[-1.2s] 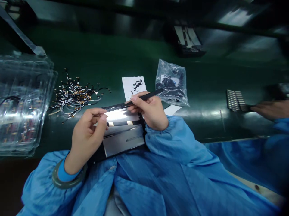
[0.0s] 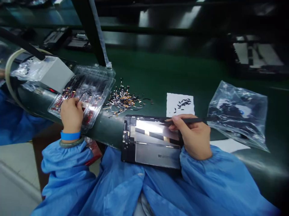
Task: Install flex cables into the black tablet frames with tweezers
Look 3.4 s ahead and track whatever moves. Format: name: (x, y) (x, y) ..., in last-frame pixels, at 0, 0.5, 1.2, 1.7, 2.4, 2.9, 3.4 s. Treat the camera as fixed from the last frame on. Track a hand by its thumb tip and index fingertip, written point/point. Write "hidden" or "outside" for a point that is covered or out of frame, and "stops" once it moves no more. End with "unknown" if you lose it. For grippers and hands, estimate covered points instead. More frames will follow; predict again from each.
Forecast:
black tweezers: (190, 121) (207, 122) (146, 139) (149, 135) (171, 135) (154, 137) (148, 144)
black tablet frame: (153, 143) (154, 141) (163, 141) stops
thin black flex cable: hidden (73, 97) (153, 116) (152, 117) (149, 126) (160, 123) (153, 126)
left hand: (83, 103)/(81, 101) (77, 98)/(76, 97) (151, 130)/(154, 128) (151, 130)/(156, 127) (154, 129)/(152, 127) (156, 132)/(154, 131) (148, 133)/(155, 133)
right hand: (171, 115)/(172, 119) (184, 115)/(180, 119) (156, 131)/(148, 123) (157, 130)/(152, 124) (173, 128)/(165, 126) (161, 133)/(155, 128) (156, 133)/(151, 128)

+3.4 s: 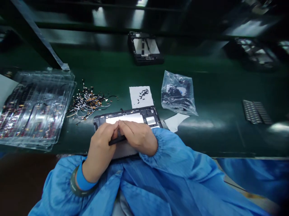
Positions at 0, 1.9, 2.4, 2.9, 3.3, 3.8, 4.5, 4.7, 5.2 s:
black tweezers: (117, 140) (154, 105) (129, 126) (128, 127) (128, 127) (138, 129) (139, 129) (139, 129) (168, 126)
thin black flex cable: (118, 122) (141, 104) (127, 114) (125, 114) (127, 113) (132, 115) (132, 115) stops
right hand: (121, 128)/(118, 124) (145, 107)/(142, 106) (132, 121)/(129, 115) (134, 119)/(130, 116) (132, 120)/(130, 116) (143, 120)/(137, 116) (142, 120)/(136, 116) (146, 119)/(139, 115) (159, 124)/(162, 125)

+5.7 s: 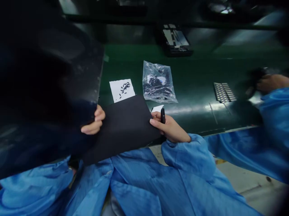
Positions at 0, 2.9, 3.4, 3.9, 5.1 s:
black tweezers: (163, 116) hidden hidden hidden (189, 102)
black tablet frame: (47, 96) (53, 47) stops
black tablet frame: (175, 39) (131, 42) (127, 53) (121, 73) (105, 137)
left hand: (92, 98)/(96, 117) (23, 141)/(28, 140) outside (46, 137)/(61, 117) (82, 118)/(80, 120)
right hand: (146, 123)/(146, 119) (137, 35)/(142, 46) unknown

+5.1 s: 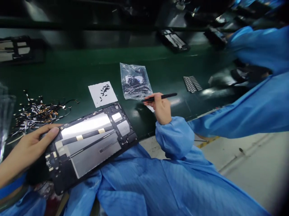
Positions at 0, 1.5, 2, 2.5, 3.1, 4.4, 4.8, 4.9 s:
black tweezers: (162, 97) (104, 111) (95, 115) (101, 105) (99, 107) (76, 150) (77, 150) (78, 149)
left hand: (60, 129)/(60, 131) (95, 133)/(90, 132) (89, 132)/(85, 135) (43, 141)/(40, 135) outside (75, 136)/(76, 128) (77, 137)/(79, 132) (78, 137)/(80, 132)
right hand: (154, 93)/(148, 97) (88, 117)/(94, 119) (86, 113)/(91, 118) (84, 113)/(90, 113) (85, 111)/(94, 111) (75, 134)/(72, 130) (76, 137)/(74, 133) (76, 136)/(76, 133)

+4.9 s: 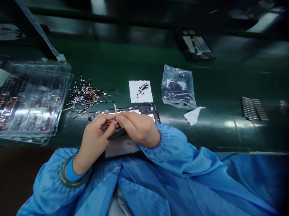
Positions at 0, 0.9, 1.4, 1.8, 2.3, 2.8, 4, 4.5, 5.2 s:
black tweezers: (117, 133) (118, 132) (116, 136) (126, 134) (144, 110) (130, 112) (122, 143) (141, 114) (124, 125)
thin black flex cable: (115, 108) (115, 108) (117, 111) (117, 118) (118, 117) (90, 130) (105, 121) (132, 105) (122, 111)
left hand: (118, 123)/(119, 119) (116, 122)/(116, 118) (116, 124)/(120, 122) (119, 121)/(118, 120) (124, 122)/(122, 123) (83, 129)/(85, 125) (100, 98)/(105, 111) unknown
right hand: (120, 121)/(116, 118) (122, 123)/(116, 118) (123, 121)/(121, 123) (122, 125)/(122, 127) (121, 115)/(117, 109) (117, 114)/(116, 111) (104, 133)/(103, 133) (142, 108)/(136, 105) (130, 118)/(128, 114)

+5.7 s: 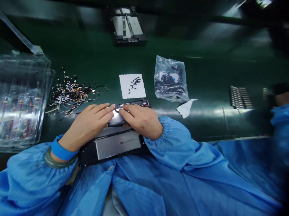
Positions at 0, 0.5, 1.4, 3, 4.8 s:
black tweezers: (116, 125) (126, 124) (129, 125) (168, 120) hidden
black tablet frame: (115, 132) (115, 131) (117, 132) hidden (132, 27)
black foam pad: hidden hidden hidden (119, 136) (135, 46)
left hand: (107, 120)/(115, 117) (105, 118)/(115, 113) (106, 119)/(118, 112) unknown
right hand: (122, 115)/(121, 113) (131, 114)/(124, 112) (133, 114)/(127, 110) (154, 121)/(149, 121) (151, 21)/(153, 28)

